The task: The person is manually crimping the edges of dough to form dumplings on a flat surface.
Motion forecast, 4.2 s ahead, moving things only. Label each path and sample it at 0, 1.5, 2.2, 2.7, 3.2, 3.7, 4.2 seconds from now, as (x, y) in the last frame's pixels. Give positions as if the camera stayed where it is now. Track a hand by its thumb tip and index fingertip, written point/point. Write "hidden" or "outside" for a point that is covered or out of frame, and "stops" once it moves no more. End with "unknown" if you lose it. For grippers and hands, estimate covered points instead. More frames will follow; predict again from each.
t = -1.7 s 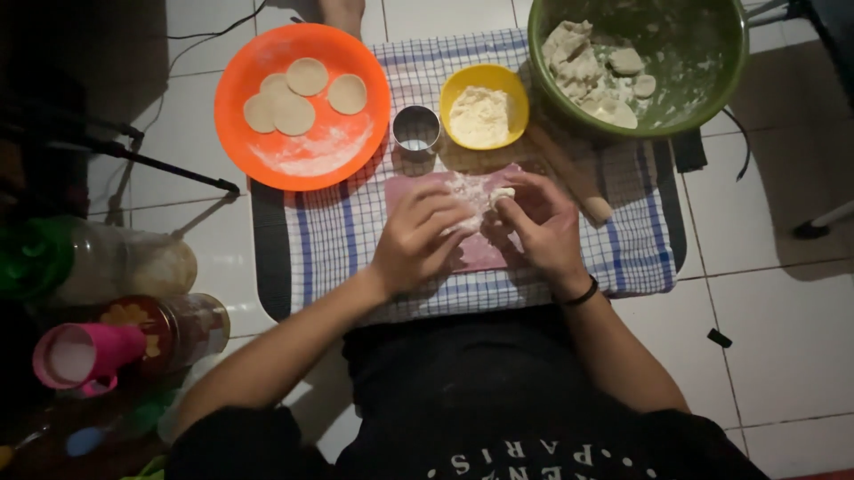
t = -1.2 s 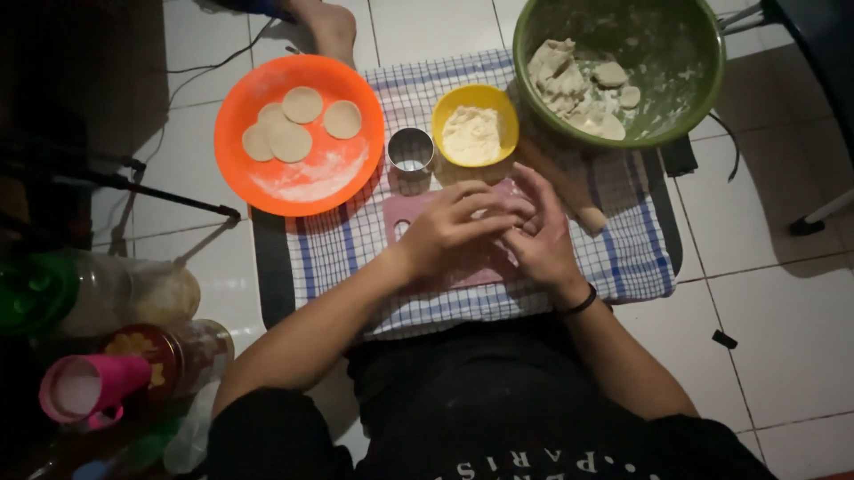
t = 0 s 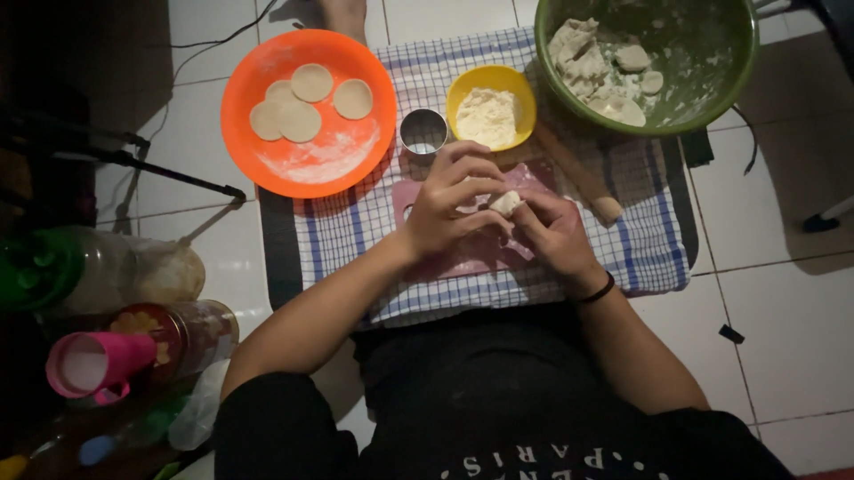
left hand: (513, 221)/(507, 188) (513, 201)/(522, 192) (520, 206)/(530, 188) (520, 212)/(525, 175) (501, 193)/(504, 178) (514, 206)/(519, 192) (516, 197)/(518, 186)
right hand: (514, 208)/(502, 199) (509, 202)/(507, 214) (505, 209)/(504, 215) (518, 198)/(510, 183) (494, 205)/(509, 177) (500, 205)/(503, 190) (495, 207)/(504, 187)

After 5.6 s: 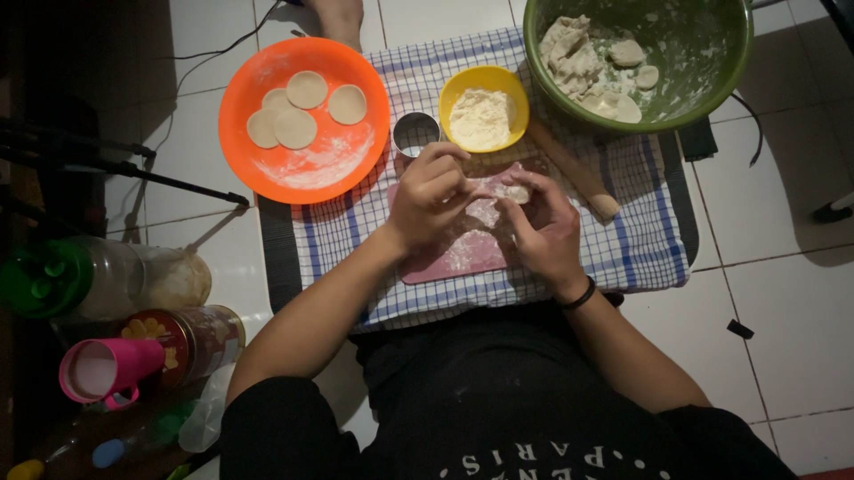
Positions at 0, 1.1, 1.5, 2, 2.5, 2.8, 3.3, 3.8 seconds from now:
left hand: (491, 189)/(466, 193) (483, 189)/(488, 167) (490, 183)/(495, 176) (481, 184)/(486, 182) stops
right hand: (503, 200)/(514, 175) (497, 209)/(487, 194) (546, 185)/(519, 198) (525, 190)/(505, 227) (512, 209)/(515, 252) (501, 202)/(499, 179) (517, 201)/(508, 196) (510, 209)/(502, 241)

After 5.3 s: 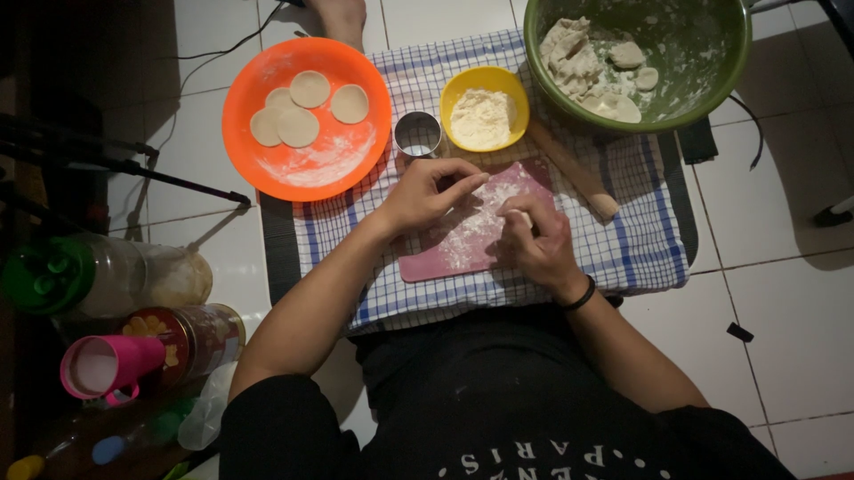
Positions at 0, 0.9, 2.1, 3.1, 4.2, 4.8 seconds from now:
right hand: (510, 210)/(498, 213) (516, 205)/(505, 244) (511, 206)/(499, 215) (527, 194)/(505, 198) (521, 203)/(504, 206) (516, 209)/(514, 243)

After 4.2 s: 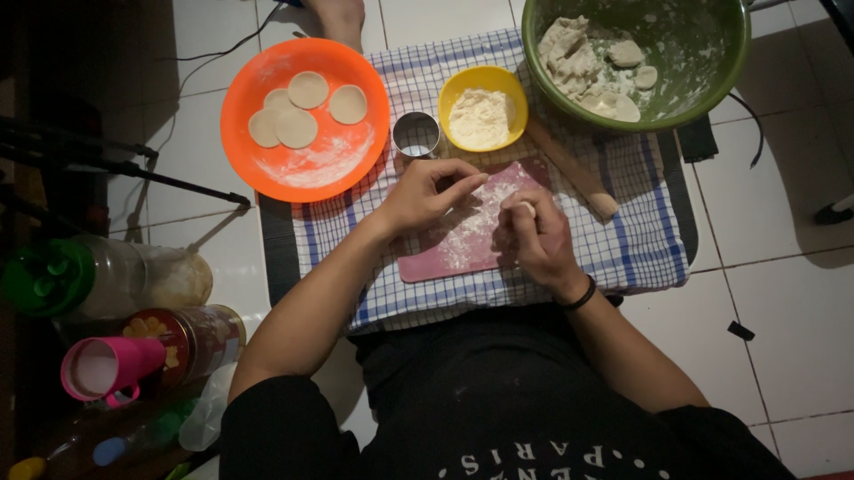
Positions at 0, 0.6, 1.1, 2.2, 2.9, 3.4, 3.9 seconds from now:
small piece of pale dough: (526, 209) (516, 206) (507, 204) hidden hidden hidden (507, 217)
right hand: (519, 202)/(502, 205) (514, 208)/(512, 242) (492, 215)/(508, 172) (516, 201)/(494, 238) (511, 206)/(494, 209) (515, 216)/(508, 244) (495, 224)/(491, 206)

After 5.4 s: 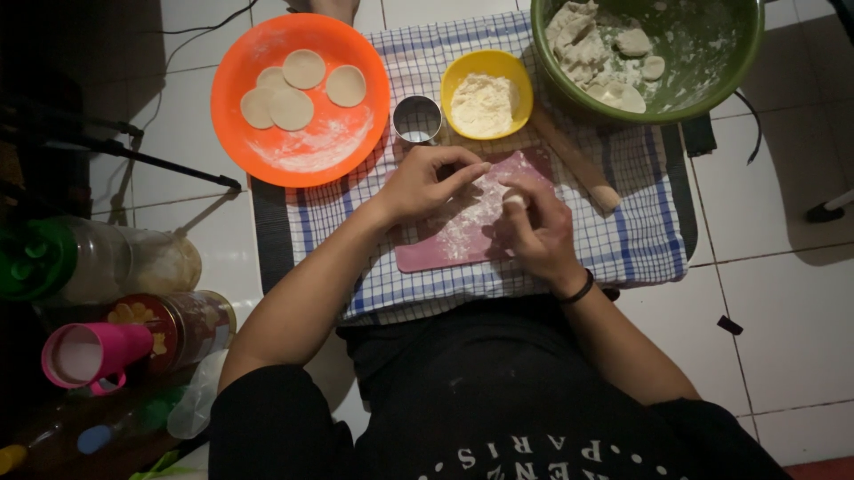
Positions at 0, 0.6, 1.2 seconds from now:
right hand: (510, 201)/(501, 180) (505, 201)/(502, 189) (522, 191)/(507, 222)

